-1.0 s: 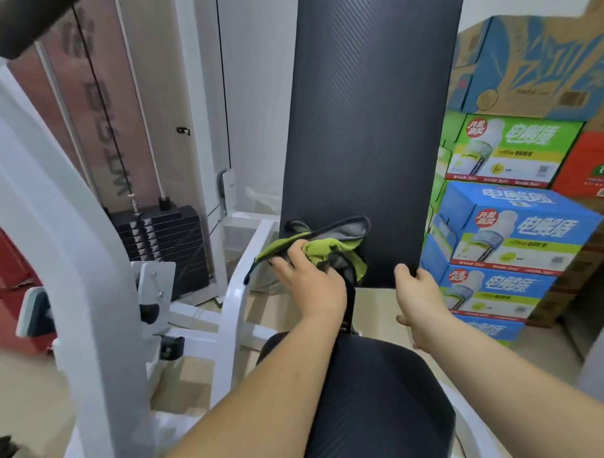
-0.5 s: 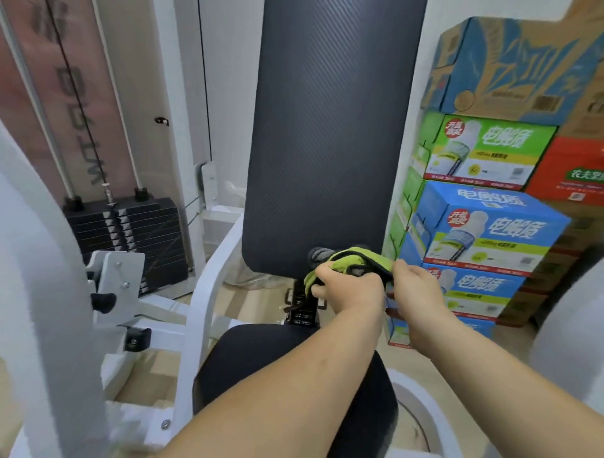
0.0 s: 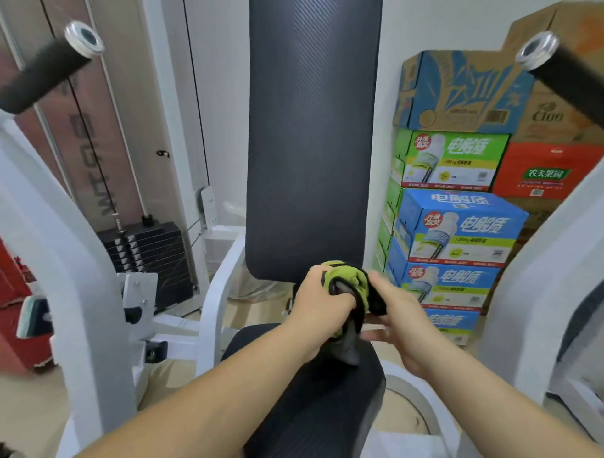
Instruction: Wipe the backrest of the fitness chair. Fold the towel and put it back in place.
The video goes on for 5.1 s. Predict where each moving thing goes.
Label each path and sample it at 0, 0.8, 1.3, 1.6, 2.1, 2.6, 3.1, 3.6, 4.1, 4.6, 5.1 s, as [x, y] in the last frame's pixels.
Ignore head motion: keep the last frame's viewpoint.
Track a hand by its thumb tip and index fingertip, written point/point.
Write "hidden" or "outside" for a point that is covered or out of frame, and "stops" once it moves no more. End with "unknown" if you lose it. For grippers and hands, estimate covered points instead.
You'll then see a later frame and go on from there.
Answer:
gray and green towel: [349, 297] [304, 370] [310, 377] [317, 283] [319, 334] outside [305, 416] [309, 410] [325, 290] [321, 316] [328, 321]
left hand: [349, 300]/[344, 269] [315, 360]/[307, 342] [276, 436]/[266, 377] [253, 227]/[257, 221] [262, 287]/[263, 291] outside [276, 384]/[240, 388] [225, 378]/[237, 398] [215, 161]/[254, 168] [229, 229]/[243, 236] [251, 239]/[250, 213]
right hand: [365, 272]/[352, 286] [346, 306]/[335, 300] [353, 300]/[358, 323] [407, 210]/[392, 210] [387, 286]/[395, 297] [378, 401]/[362, 429] [377, 370]/[399, 389] [382, 435]/[387, 435] [451, 200]/[416, 190] [415, 267]/[403, 237] [415, 254]/[408, 233]

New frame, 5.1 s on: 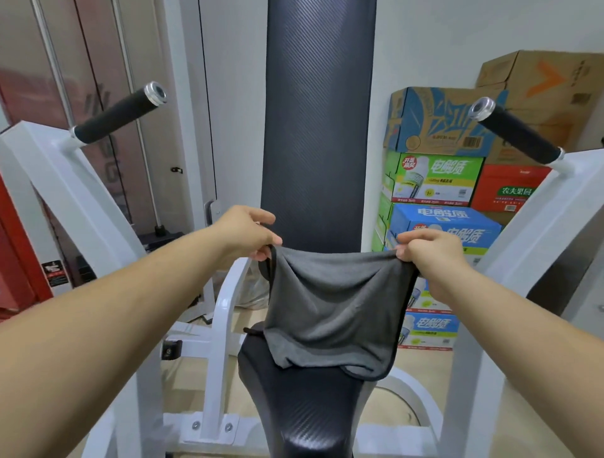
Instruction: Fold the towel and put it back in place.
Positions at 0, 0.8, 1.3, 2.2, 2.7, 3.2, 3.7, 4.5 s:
gray and green towel: [335, 307] [332, 253] [326, 344] [314, 361] [318, 367] [242, 398] outside outside
left hand: [275, 243]/[273, 224] [266, 181]/[273, 193] [247, 340]/[245, 344] [265, 335]/[242, 351] [270, 341]/[254, 356] [260, 339]/[258, 332] outside outside
right hand: [401, 255]/[396, 239] [403, 184]/[400, 186] [390, 340]/[398, 348] [360, 335]/[381, 337] [367, 341]/[378, 349] [260, 314]/[254, 338] [165, 432]/[160, 449] outside

